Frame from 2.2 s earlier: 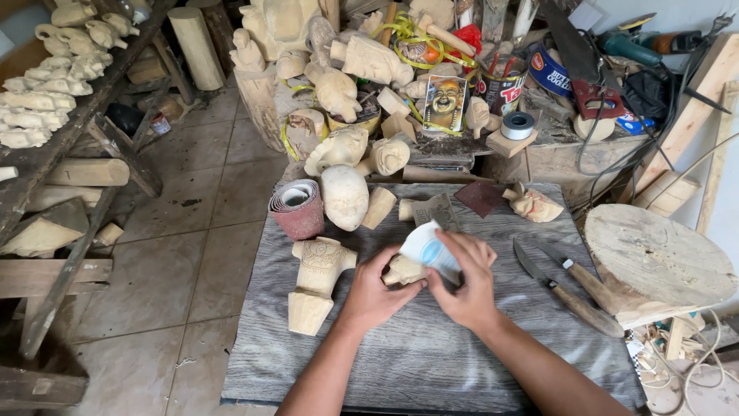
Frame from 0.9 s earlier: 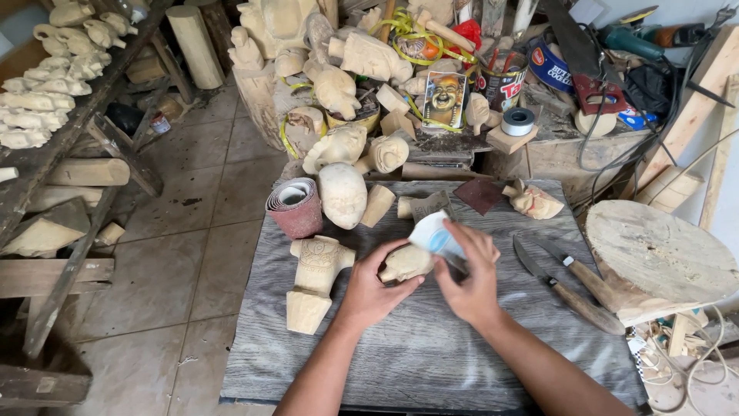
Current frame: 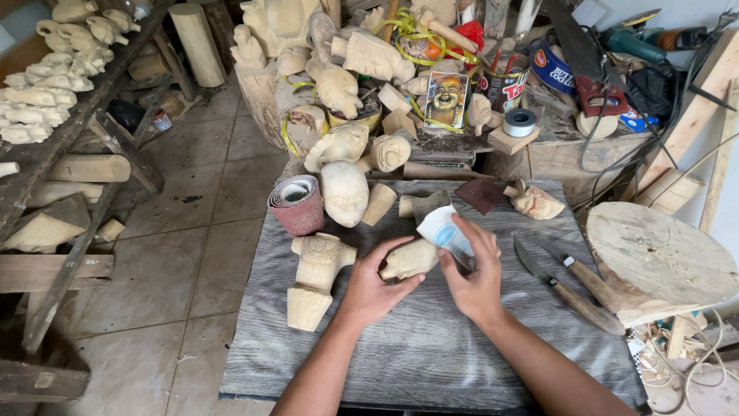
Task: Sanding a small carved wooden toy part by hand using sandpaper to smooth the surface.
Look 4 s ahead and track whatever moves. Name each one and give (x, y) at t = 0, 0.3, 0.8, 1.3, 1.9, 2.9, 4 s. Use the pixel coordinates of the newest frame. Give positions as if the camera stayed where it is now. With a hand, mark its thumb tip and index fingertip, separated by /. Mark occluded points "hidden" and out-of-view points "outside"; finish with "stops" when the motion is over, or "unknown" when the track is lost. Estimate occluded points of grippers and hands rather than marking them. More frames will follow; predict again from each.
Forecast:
white sandpaper sheet with blue logo: (446, 235) (431, 244) (441, 237) (432, 247) (444, 235) (439, 240) (429, 247)
right hand: (444, 253)/(456, 217) (430, 264)/(440, 229) (440, 255)/(452, 220) (429, 266)/(440, 232) (444, 253)/(456, 219) (438, 259)/(450, 223) (426, 266)/(437, 230)

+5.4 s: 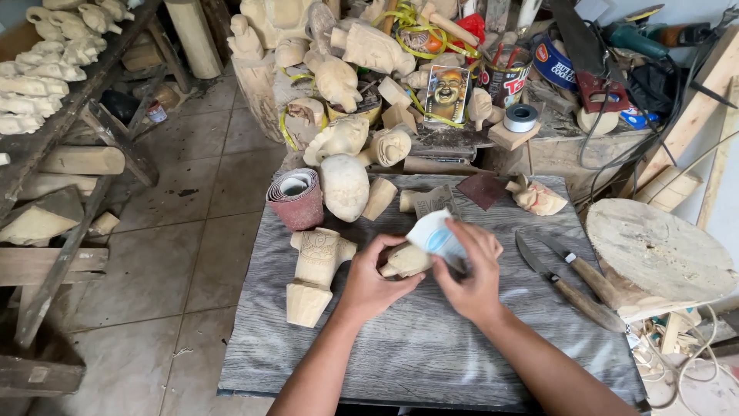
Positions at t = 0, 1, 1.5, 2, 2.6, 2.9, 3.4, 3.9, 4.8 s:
right hand: (434, 256)/(448, 221) (443, 252)/(458, 218) (424, 270)/(438, 234) (428, 259)/(441, 225) (446, 249)/(460, 215) (443, 250)/(456, 217) (423, 267)/(436, 231) (446, 246)/(459, 212) (434, 255)/(450, 221)

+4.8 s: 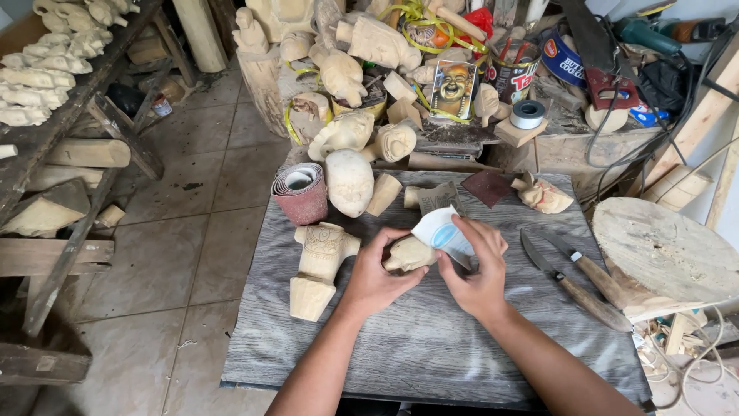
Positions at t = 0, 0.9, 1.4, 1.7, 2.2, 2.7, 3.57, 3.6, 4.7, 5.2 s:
white sandpaper sheet with blue logo: (442, 236) (440, 238) (432, 246) (440, 236) (447, 230) (448, 231) (449, 229) (453, 226) (461, 222) (459, 223)
right hand: (439, 252)/(455, 218) (438, 254)/(453, 221) (427, 264)/(443, 229) (437, 252)/(452, 220) (442, 248)/(459, 214) (444, 247)/(461, 213) (445, 247)/(461, 213) (449, 244)/(465, 211) (455, 238)/(475, 208) (452, 240)/(473, 208)

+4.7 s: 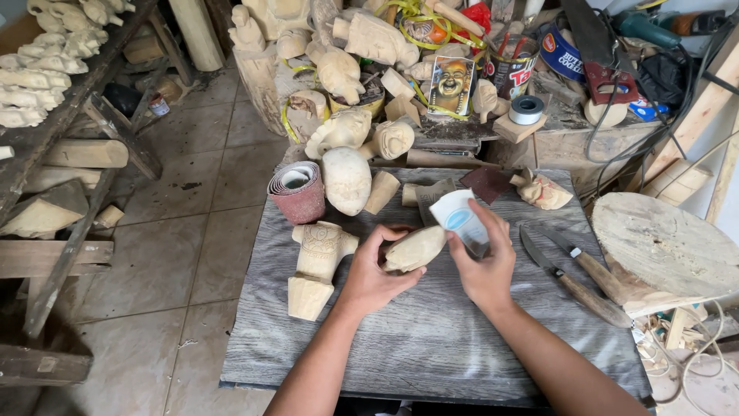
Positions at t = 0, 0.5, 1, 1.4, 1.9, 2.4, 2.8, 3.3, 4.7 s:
small carved wooden toy part: (415, 248) (413, 250) (415, 251) (409, 256) (402, 265) (407, 263) (404, 262) (399, 263) (404, 252)
white sandpaper sheet with blue logo: (458, 218) (457, 220) (456, 222) (440, 235) (425, 251) (433, 246) (433, 243) (427, 250) (433, 233)
right hand: (452, 235)/(472, 204) (450, 237)/(470, 204) (450, 238)/(470, 206) (433, 253)/(451, 215) (418, 272)/(435, 233) (428, 262)/(445, 227) (421, 261)/(440, 222) (418, 267)/(431, 228) (426, 253)/(438, 224)

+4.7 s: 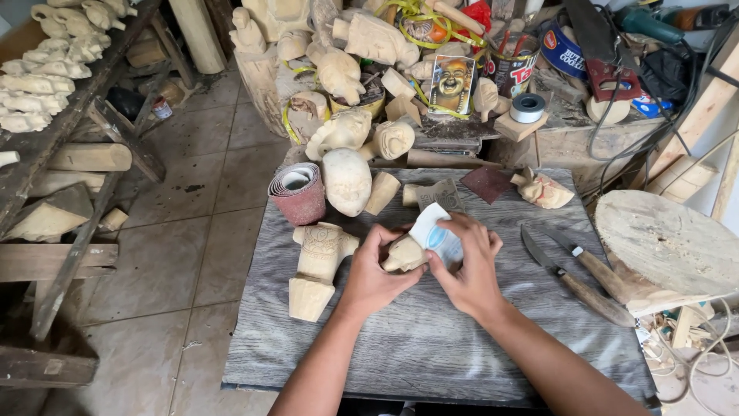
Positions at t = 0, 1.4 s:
left hand: (421, 269)/(400, 242) (419, 267)/(413, 231)
right hand: (428, 254)/(440, 225) (418, 262)/(424, 243)

